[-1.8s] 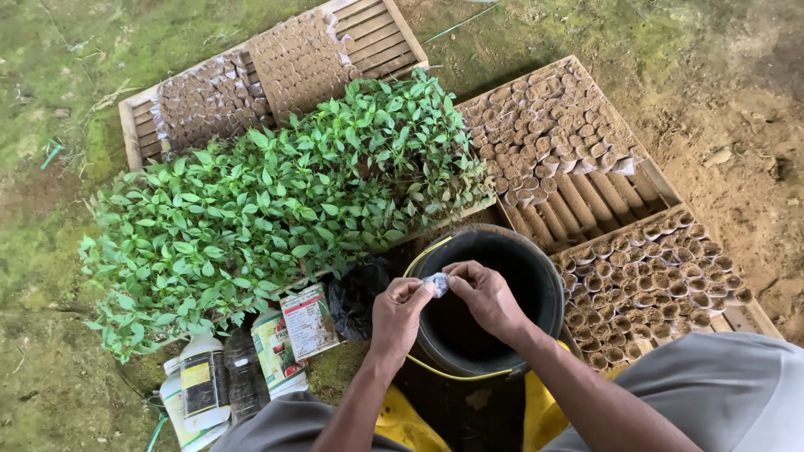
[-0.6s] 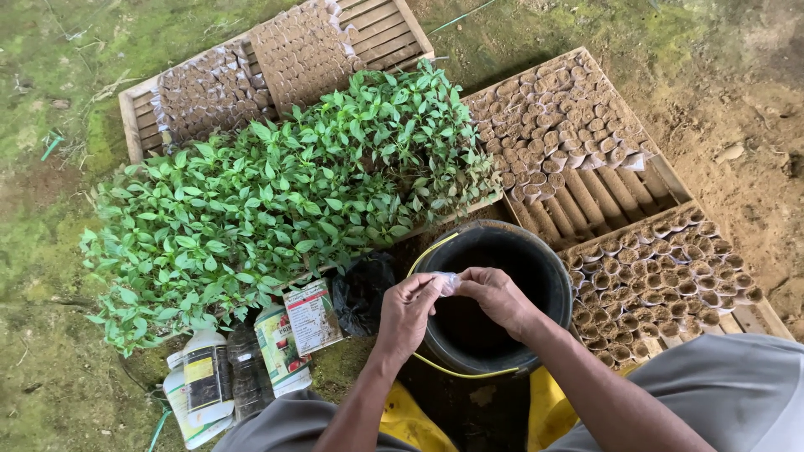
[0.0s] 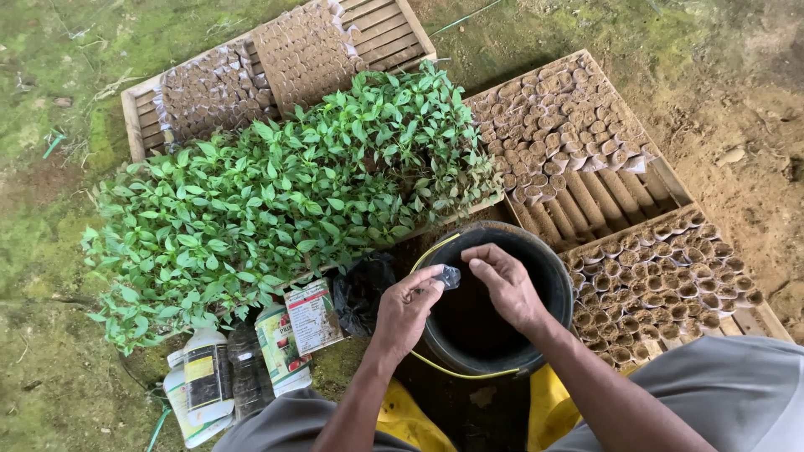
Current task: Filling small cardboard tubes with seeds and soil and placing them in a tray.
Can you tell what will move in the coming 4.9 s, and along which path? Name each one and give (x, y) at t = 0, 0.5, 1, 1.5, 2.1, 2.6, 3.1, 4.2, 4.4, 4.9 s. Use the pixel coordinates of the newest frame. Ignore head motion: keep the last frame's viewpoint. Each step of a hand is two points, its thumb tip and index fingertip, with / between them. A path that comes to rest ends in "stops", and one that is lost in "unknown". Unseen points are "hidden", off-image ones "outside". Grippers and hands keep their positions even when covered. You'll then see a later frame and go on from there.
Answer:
small clear plastic seedling tube: (448, 276) (442, 279) (428, 276) (439, 279) (450, 296) (459, 300) (461, 299) (453, 293) (457, 287) (451, 307)
left hand: (441, 288)/(443, 269) (441, 302)/(444, 277) (432, 306)/(436, 279) (438, 315)/(445, 283) (447, 326)/(458, 307) (458, 331)/(466, 317) (460, 331)/(467, 315) (453, 321)/(459, 301) (446, 313)/(448, 280) (473, 335)/(467, 306)
right hand: (472, 262)/(461, 257) (485, 280)/(481, 274) (456, 324)/(452, 312) (474, 292)/(464, 301) (495, 245)/(483, 259) (480, 242)/(480, 272) (473, 257)/(477, 287) (451, 306)/(445, 283) (456, 300)/(450, 286) (460, 317)/(447, 306)

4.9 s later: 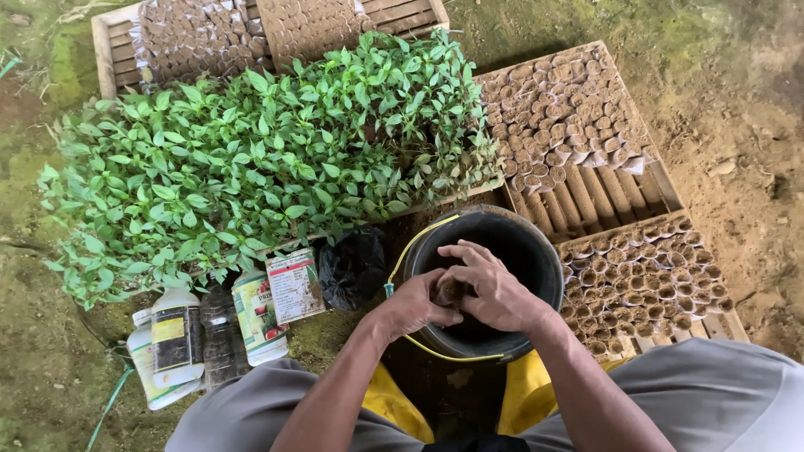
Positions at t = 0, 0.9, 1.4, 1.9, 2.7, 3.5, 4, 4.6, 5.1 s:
small clear plastic seedling tube: (447, 289) (438, 276) (439, 277) (437, 275) (433, 276) (441, 280) (441, 280) (433, 271) (430, 271)
left hand: (467, 319)/(463, 290) (457, 293)/(454, 272) (457, 292)/(453, 273) (459, 292)/(450, 269) (459, 290)/(447, 264) (463, 286)/(455, 276) (469, 285)/(463, 276) (453, 281)/(451, 265) (454, 282)/(450, 265)
right hand: (455, 300)/(442, 288) (474, 281)/(441, 273) (470, 278)/(440, 274) (471, 267)/(449, 261) (453, 274)/(449, 289) (455, 213)/(458, 254) (454, 221)/(464, 262) (461, 282)/(441, 264) (451, 281)/(451, 271)

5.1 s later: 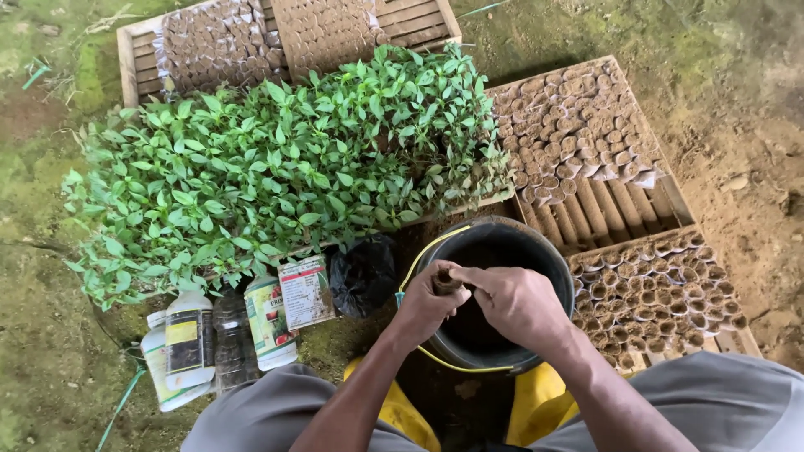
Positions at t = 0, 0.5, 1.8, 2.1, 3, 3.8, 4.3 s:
small clear plastic seedling tube: (443, 281) (446, 282) (451, 289) (490, 249) (675, 395) (658, 351) hidden
left hand: (466, 293)/(462, 276) (463, 292)/(455, 267) (466, 309)/(442, 253) (453, 306)/(429, 255) (391, 303)/(370, 266) (439, 321)/(428, 290) (444, 329)/(439, 302)
right hand: (464, 292)/(464, 282) (480, 268)/(459, 258) (459, 295)/(448, 287) (487, 251)/(479, 248) (671, 393)/(664, 387) (644, 357)/(654, 358) (631, 352)/(627, 359)

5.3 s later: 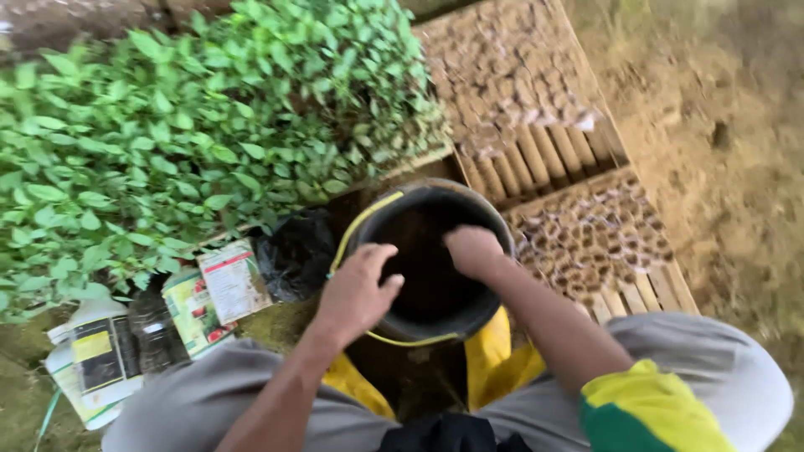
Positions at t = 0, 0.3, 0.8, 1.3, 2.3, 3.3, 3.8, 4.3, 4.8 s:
small clear plastic seedling tube: hidden (444, 254) (421, 255) (429, 240) (404, 256) stops
left hand: (401, 279)/(396, 251) (393, 278)/(391, 257) (414, 268)/(408, 263) (413, 263)/(407, 249) (391, 258)/(409, 254) (396, 266)/(396, 250) (399, 265)/(393, 261) (389, 262)/(396, 232) (395, 262)/(390, 260)
right hand: (460, 253)/(459, 257) (454, 253)/(453, 251) (429, 248)/(428, 251) (437, 232)/(438, 235) (403, 260)/(390, 245) (412, 248)/(412, 247) stops

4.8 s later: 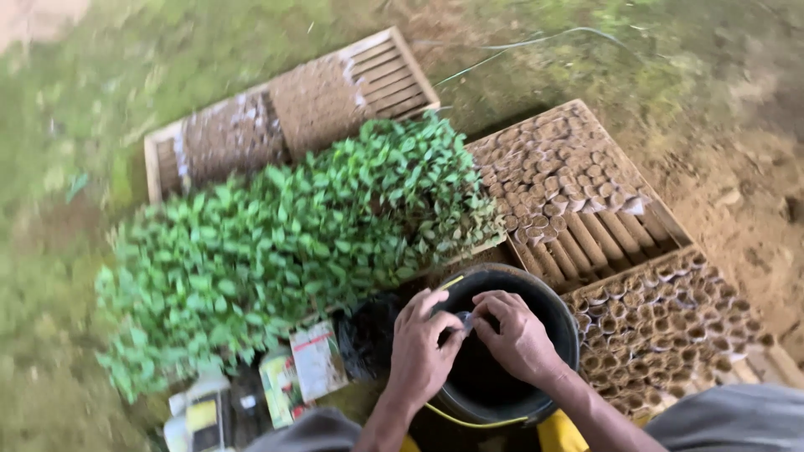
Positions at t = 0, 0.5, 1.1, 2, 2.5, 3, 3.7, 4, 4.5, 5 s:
small clear plastic seedling tube: (466, 323) (465, 320) (457, 326) (474, 317) (473, 316) (467, 311) (448, 308) (432, 307) (435, 312) (437, 322)
left hand: (462, 331)/(457, 330) (463, 332)/(453, 322) (449, 318)/(458, 328) (465, 350)/(475, 322) (469, 343)/(479, 320) (467, 343)/(471, 313) (458, 340)/(455, 316) (443, 340)/(439, 313) (442, 346)/(442, 321) (446, 354)/(445, 331)
right hand: (477, 321)/(478, 323) (472, 312)/(473, 320) (464, 321)/(468, 324) (478, 307)/(476, 320) (477, 307)/(473, 317) (474, 307)/(471, 319) (485, 342)/(483, 342) (501, 355)/(499, 351) (470, 366)/(465, 360) (464, 368)/(459, 362)

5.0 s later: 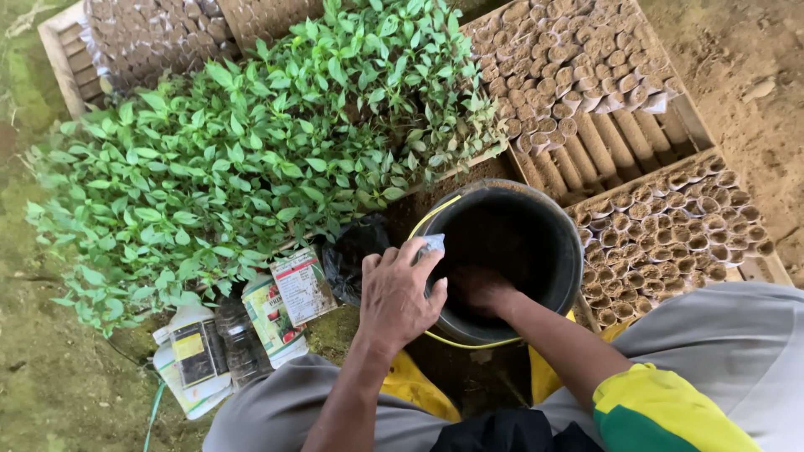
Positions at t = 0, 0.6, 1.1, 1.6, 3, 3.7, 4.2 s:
small clear plastic seedling tube: (431, 246) (444, 254) (449, 255) (454, 263) (448, 247) (450, 240) (451, 238)
left hand: (441, 281)/(440, 256) (446, 291)/(447, 265) (448, 283)/(452, 271) (455, 285)/(464, 273) (443, 274)/(459, 255) (434, 263)/(449, 248) (433, 267)/(433, 230)
right hand: (456, 285)/(450, 278) (467, 281)/(465, 284) (497, 194)/(488, 216) (477, 195)/(477, 228) (445, 257)/(451, 260) (442, 246)/(444, 248) (440, 245)/(440, 244)

